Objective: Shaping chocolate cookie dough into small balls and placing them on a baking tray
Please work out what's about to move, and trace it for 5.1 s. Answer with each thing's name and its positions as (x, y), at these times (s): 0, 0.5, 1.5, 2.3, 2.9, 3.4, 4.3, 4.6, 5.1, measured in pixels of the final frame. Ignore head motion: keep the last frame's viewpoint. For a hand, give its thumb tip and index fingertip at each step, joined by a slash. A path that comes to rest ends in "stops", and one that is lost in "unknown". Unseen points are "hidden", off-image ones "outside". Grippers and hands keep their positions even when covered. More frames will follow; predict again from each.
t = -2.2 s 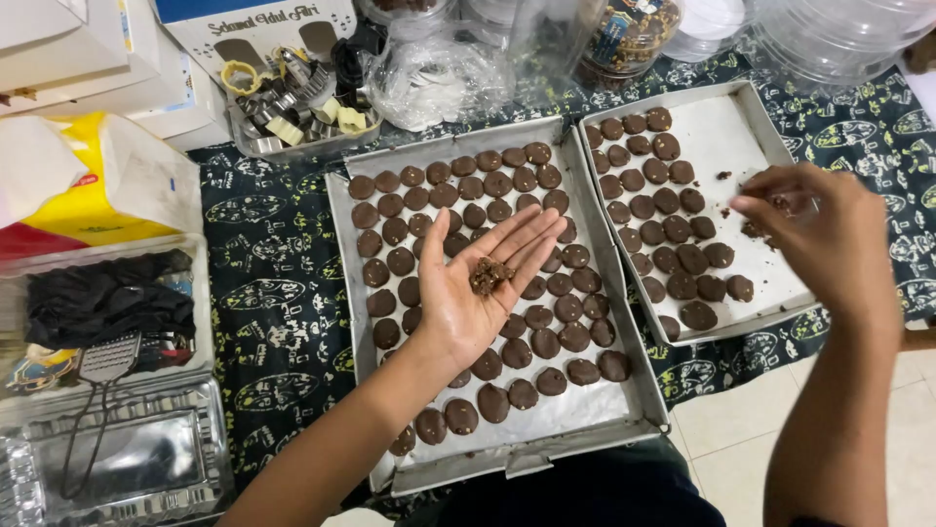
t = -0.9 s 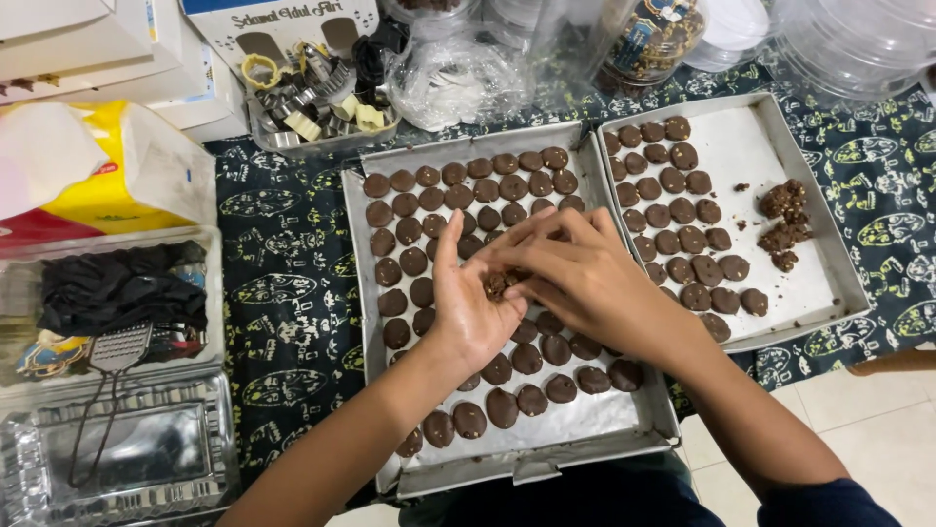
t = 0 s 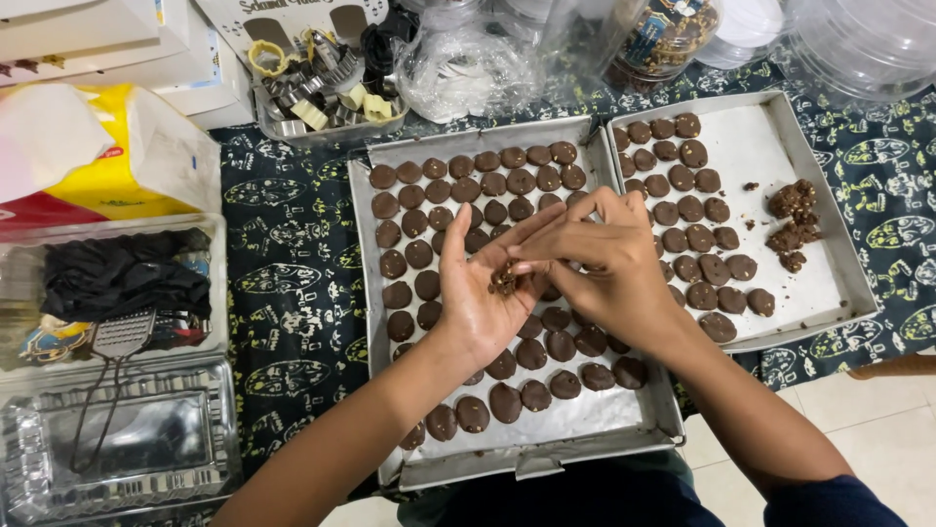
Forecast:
chocolate cookie dough piece: (505, 280) hidden hidden hidden hidden hidden hidden (523, 263) hidden
left hand: (470, 206)/(553, 213) (473, 202)/(553, 202) (455, 211)/(542, 208) (463, 206)/(541, 194) (454, 201)/(563, 212) (439, 200)/(549, 199) (443, 206)/(545, 215) (446, 206)/(550, 211) (436, 215)/(540, 219)
right hand: (534, 257)/(521, 258) (506, 314)/(492, 274) (505, 305)/(490, 301) (502, 314)/(479, 288) (504, 301)/(489, 240) (553, 310)/(517, 273) (580, 307)/(517, 258) (581, 314)/(521, 269) (550, 370)/(488, 306)

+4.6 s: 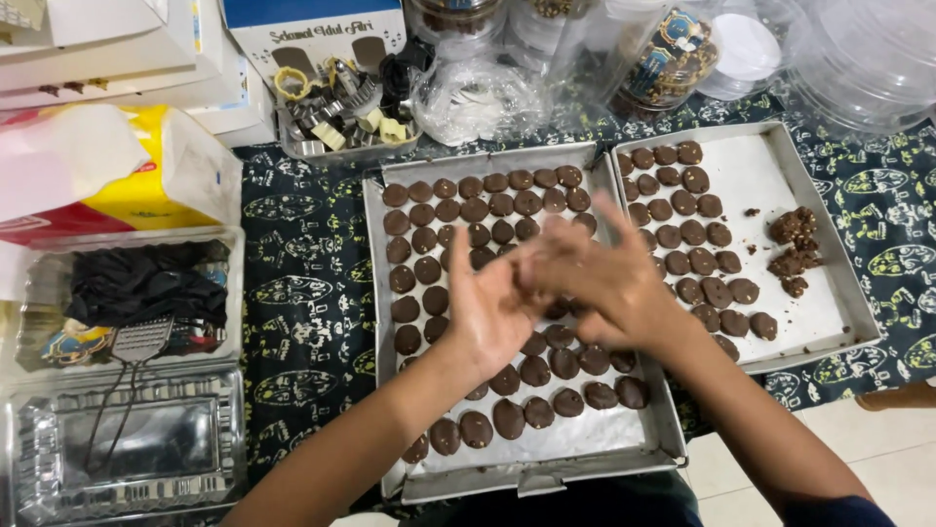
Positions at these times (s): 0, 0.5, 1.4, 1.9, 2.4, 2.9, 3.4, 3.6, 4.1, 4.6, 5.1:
chocolate cookie dough piece: (529, 281) hidden hidden hidden hidden (509, 292) hidden hidden hidden (513, 289) (514, 289)
left hand: (457, 225)/(557, 232) (448, 233)/(547, 239) (455, 229)/(548, 253) (465, 230)/(548, 244) (460, 229)/(553, 246) (478, 235)/(535, 235) (441, 353)/(469, 212) (455, 212)/(552, 222) (460, 235)/(528, 210) (449, 221)/(533, 226) (446, 222)/(539, 214)
right hand: (585, 329)/(527, 286) (554, 384)/(495, 322) (557, 376)/(493, 311) (551, 304)/(509, 237) (576, 349)/(507, 311) (603, 273)/(523, 202) (476, 352)/(462, 228) (510, 313)/(481, 216) (491, 305)/(464, 215) (556, 219)/(499, 190) (537, 306)/(525, 275)

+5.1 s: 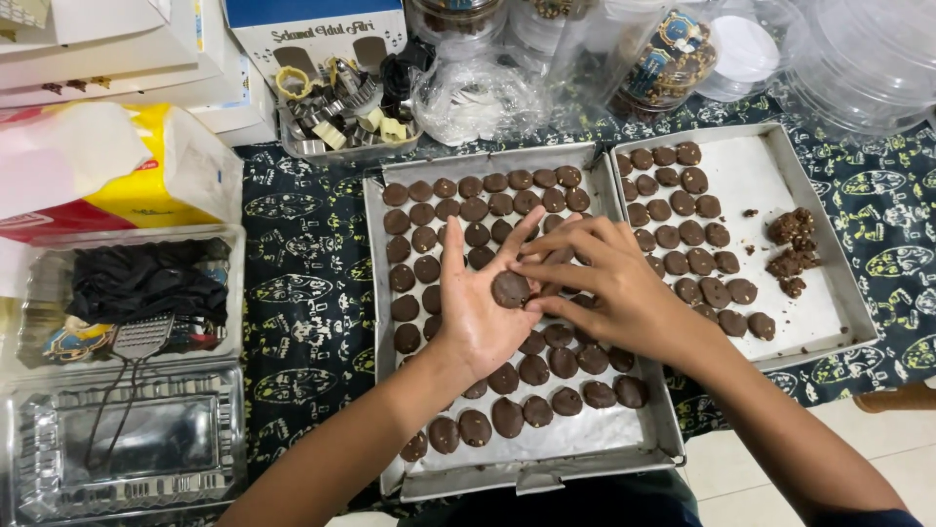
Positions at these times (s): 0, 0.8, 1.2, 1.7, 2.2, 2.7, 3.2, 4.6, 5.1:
chocolate cookie dough piece: (510, 288) (512, 291) (550, 296) (803, 277) (779, 327) (781, 331) (775, 319) (724, 159) (724, 159)
left hand: (444, 222)/(536, 214) (447, 226)/(540, 218) (443, 228)/(541, 216) (456, 224)/(550, 213) (457, 225)/(549, 213) stops
right hand: (534, 305)/(522, 274) (525, 309)/(523, 277) (555, 313)/(548, 276) (810, 288)/(796, 285) (790, 332)/(774, 326) (791, 337)/(778, 334) (787, 327)/(773, 314) (760, 235)/(751, 222) (828, 273)/(836, 269)

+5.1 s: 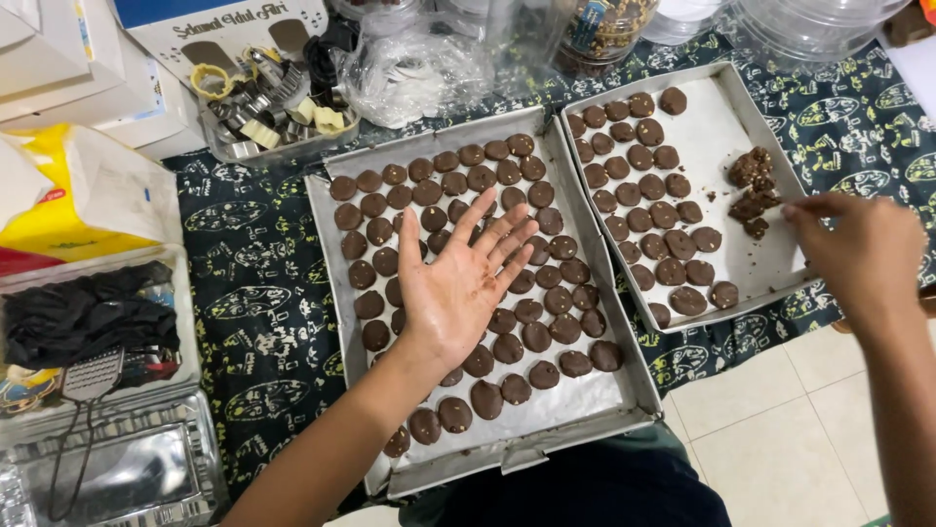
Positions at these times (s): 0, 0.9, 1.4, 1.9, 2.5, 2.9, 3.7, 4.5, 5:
chocolate cookie dough piece: (759, 208) (761, 200) (764, 203) (764, 200) (769, 205) (767, 209) (771, 213) (770, 224) (690, 170)
right hand: (791, 205)/(799, 199) (792, 203)/(796, 191) (778, 211)/(780, 197) (780, 227)/(791, 218) (783, 212)/(786, 195) (782, 221)/(792, 200) (792, 223)/(799, 204) (779, 238)/(783, 225) (709, 167)/(686, 180)

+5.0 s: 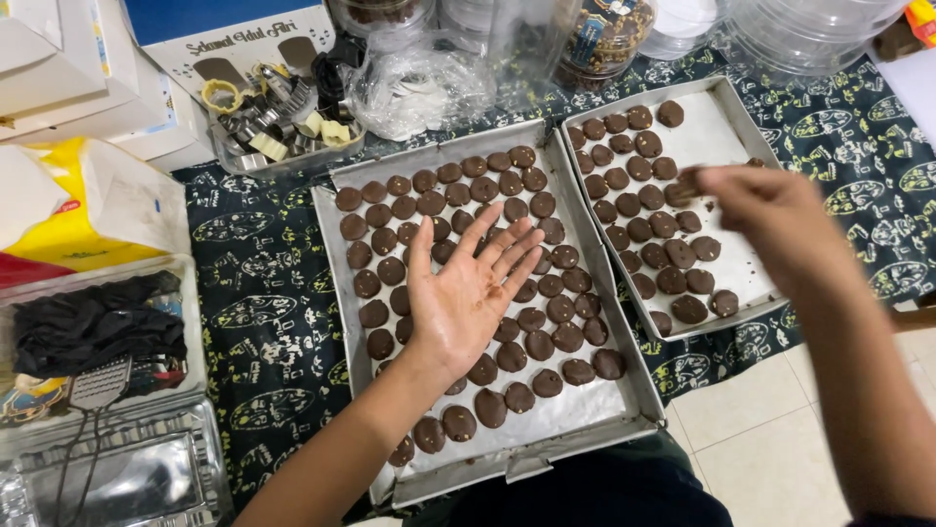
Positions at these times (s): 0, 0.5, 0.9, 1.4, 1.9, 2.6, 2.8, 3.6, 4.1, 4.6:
chocolate cookie dough piece: (684, 184) hidden hidden hidden (474, 278) stops
left hand: (426, 220)/(504, 204) (437, 227)/(520, 219) (442, 228)/(508, 219) (456, 225)/(496, 212) (458, 223)/(496, 213) (451, 223)/(492, 218) stops
right hand: (703, 181)/(681, 193) (465, 299)/(452, 287) (476, 325)/(461, 293) (562, 250)/(557, 247) (718, 217)/(720, 169) (724, 183)/(708, 180) (749, 174)/(747, 169) (766, 251)/(770, 236) (764, 253)/(775, 243) (785, 237)/(783, 223)

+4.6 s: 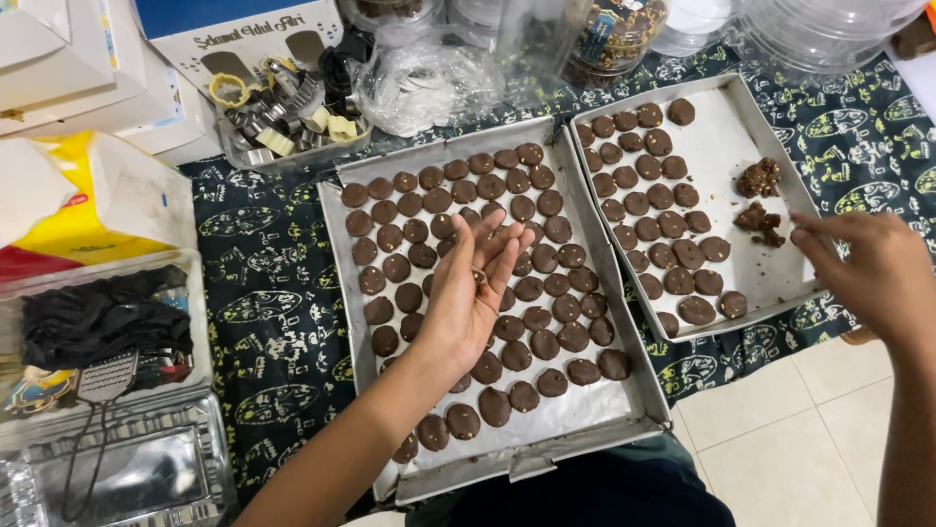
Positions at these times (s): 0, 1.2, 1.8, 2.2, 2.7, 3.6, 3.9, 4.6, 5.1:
left hand: (459, 221)/(499, 217) (477, 221)/(522, 221) (465, 226)/(505, 208) (445, 221)/(512, 209) (445, 222)/(515, 208) (449, 223)/(520, 209) (440, 224)/(510, 208) (450, 229)/(488, 226) (412, 280)/(434, 201)
right hand: (798, 236)/(797, 222) (491, 316)/(474, 281) (514, 279)/(485, 244) (492, 306)/(478, 275) (506, 364)/(461, 303) (519, 385)/(462, 302) (513, 399)/(451, 316) (534, 260)/(468, 210) (438, 345)/(407, 229)

